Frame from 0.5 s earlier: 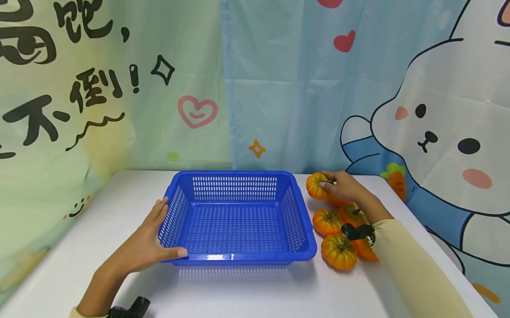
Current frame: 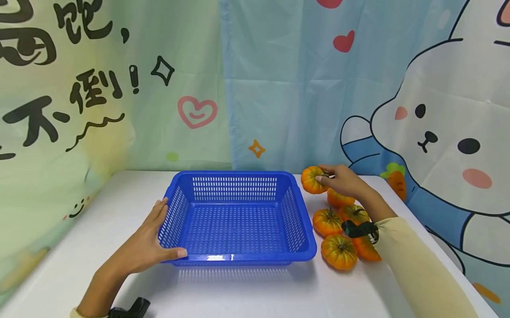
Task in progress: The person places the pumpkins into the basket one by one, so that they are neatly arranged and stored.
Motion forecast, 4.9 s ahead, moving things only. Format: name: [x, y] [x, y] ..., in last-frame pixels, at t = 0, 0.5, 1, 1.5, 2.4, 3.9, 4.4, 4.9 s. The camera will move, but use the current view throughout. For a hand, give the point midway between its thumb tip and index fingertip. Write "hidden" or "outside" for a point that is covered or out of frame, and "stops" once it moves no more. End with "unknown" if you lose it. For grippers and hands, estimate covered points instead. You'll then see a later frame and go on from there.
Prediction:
small orange pumpkin: [315, 179] [302, 170] [277, 176] [254, 183] [212, 211] [191, 243] stops
right hand: [324, 171] [313, 162] [287, 168] [265, 174] [220, 202] [198, 235] [201, 234] [208, 225]

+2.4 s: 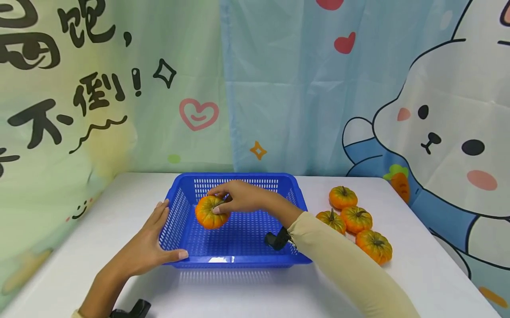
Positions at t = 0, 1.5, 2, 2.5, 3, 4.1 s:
small orange pumpkin: [212, 212] [192, 244] stops
right hand: [221, 203] [199, 237] [202, 236] [209, 227] [212, 215] [229, 215]

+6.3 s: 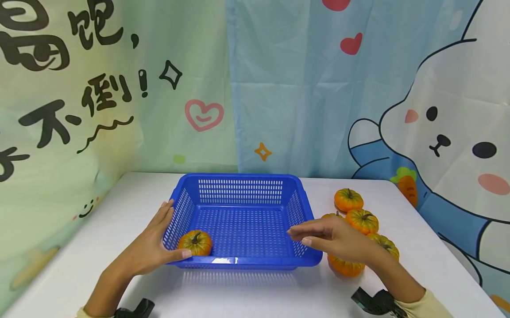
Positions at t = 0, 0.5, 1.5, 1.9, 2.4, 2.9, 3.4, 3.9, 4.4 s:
small orange pumpkin: [346, 260] [346, 260] [346, 260] [346, 260] [343, 263] [343, 264] [342, 266] [339, 261] [341, 248]
right hand: [304, 233] [325, 236] [362, 237] [360, 240] [348, 247] [343, 248] [343, 250] [342, 245] [345, 233]

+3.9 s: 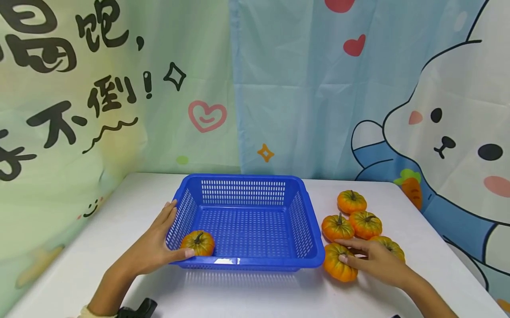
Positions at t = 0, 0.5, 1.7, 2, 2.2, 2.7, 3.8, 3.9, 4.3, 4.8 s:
small orange pumpkin: [340, 262] [341, 250] [332, 229] [321, 224] [314, 220] [301, 212] [268, 205] [268, 204] [259, 202] [244, 208]
right hand: [344, 247] [348, 235] [343, 213] [331, 209] [323, 205] [311, 198] [276, 193] [274, 193] [265, 192] [250, 199]

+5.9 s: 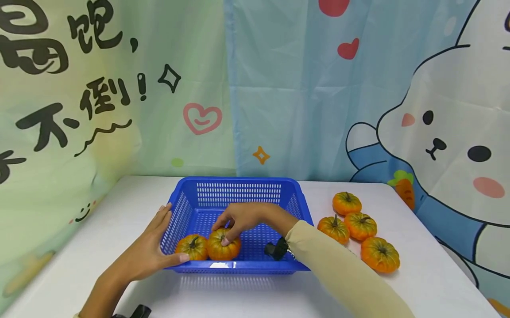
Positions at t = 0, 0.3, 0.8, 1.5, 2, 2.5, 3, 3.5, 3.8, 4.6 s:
right hand: [228, 237] [228, 241] [235, 241] [239, 233] [245, 223] [257, 218] [269, 205] [283, 202] [292, 206] [308, 205]

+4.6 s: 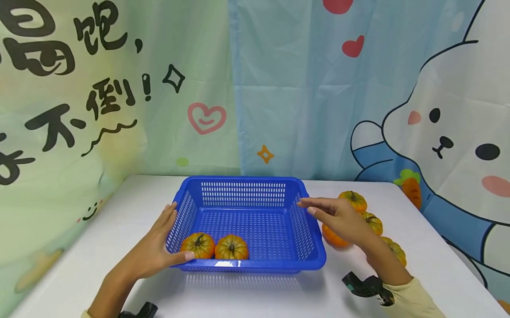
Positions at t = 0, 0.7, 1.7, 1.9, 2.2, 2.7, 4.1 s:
right hand: [312, 204] [328, 202] [346, 203] [347, 203] [344, 205] [337, 212] [337, 215]

